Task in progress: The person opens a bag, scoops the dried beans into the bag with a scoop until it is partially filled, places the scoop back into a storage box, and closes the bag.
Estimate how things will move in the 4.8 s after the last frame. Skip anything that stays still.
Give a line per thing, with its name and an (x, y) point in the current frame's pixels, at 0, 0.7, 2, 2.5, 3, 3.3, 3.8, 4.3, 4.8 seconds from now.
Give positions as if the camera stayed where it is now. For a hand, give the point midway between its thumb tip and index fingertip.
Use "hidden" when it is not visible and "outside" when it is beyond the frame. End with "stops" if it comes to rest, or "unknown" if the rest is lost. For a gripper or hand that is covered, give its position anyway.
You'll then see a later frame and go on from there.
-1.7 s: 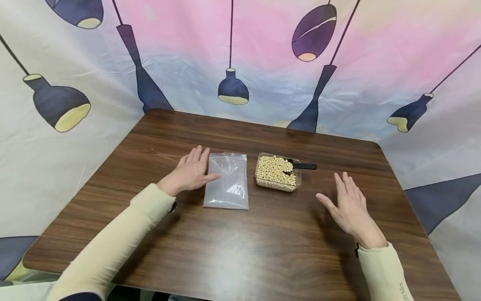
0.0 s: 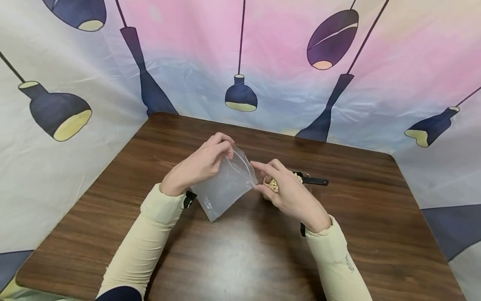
clear plastic zip bag: (225, 184) (227, 188) (244, 179) (246, 178) (245, 173) stops
left hand: (219, 156) (230, 157) (256, 170) (254, 166) (250, 162) (248, 158) stops
right hand: (247, 179) (234, 196) (242, 176) (244, 169) (321, 147) (320, 173) (315, 179) (315, 175) (322, 175)

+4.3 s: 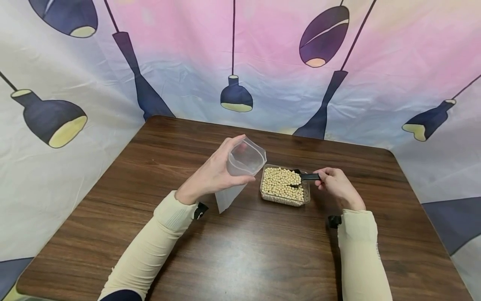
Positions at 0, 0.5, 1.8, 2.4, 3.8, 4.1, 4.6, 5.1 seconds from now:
black plastic scoop: (301, 177) (306, 177) (314, 154) (291, 154) stops
right hand: (312, 173) (319, 173) (330, 154) (313, 151) (312, 148) (314, 148) stops

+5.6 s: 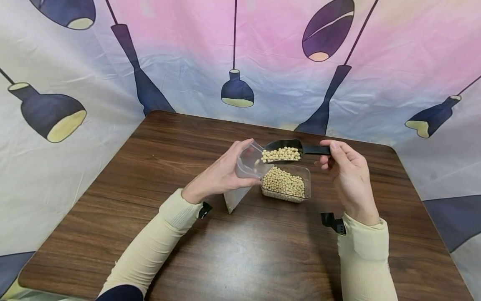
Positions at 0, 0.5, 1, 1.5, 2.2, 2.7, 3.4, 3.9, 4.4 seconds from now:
black plastic scoop: (292, 150) (293, 151) (294, 150) (294, 149) (293, 151) (303, 146) (314, 178) (307, 181) (303, 182)
right hand: (321, 143) (323, 143) (323, 143) (323, 143) (323, 143) (337, 140) (325, 161) (320, 169) (319, 175)

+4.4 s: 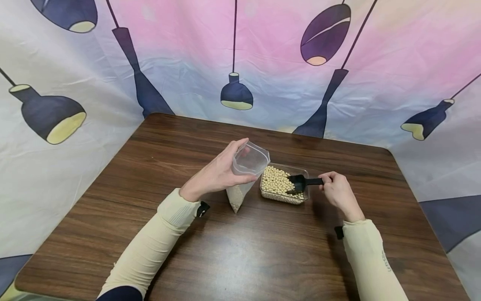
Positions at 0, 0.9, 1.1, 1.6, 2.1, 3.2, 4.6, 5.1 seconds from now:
black plastic scoop: (301, 183) (295, 182) (296, 182) (299, 177) (308, 164) (293, 149) stops
right hand: (317, 176) (309, 178) (312, 177) (317, 176) (324, 169) (322, 145) (321, 140) (322, 139)

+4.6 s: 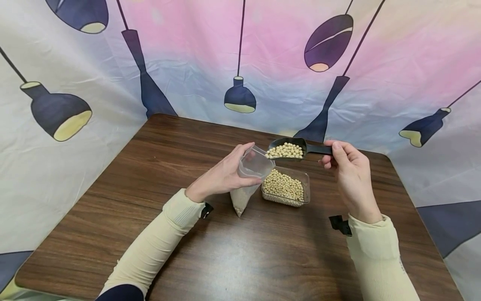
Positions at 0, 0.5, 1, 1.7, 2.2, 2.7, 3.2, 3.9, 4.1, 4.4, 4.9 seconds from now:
black plastic scoop: (295, 149) (297, 148) (297, 146) (298, 145) (307, 145) (313, 179) (302, 182) (293, 184) stops
right hand: (323, 143) (325, 142) (326, 140) (326, 139) (336, 139) (321, 164) (316, 173) (306, 178) (306, 177) (303, 176) (310, 176)

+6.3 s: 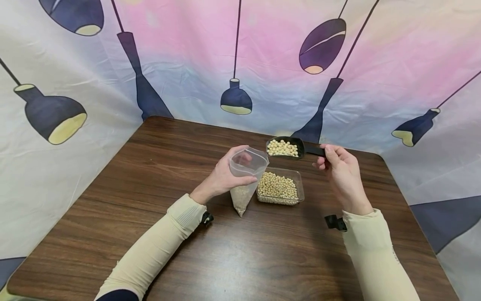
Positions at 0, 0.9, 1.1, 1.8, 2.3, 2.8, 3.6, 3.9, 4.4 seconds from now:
black plastic scoop: (293, 148) (288, 144) (289, 144) (291, 141) (293, 139) (293, 138) (304, 184) (299, 185) (292, 186)
right hand: (319, 147) (314, 138) (316, 137) (321, 135) (323, 133) (325, 133) (308, 170) (307, 175) (304, 180)

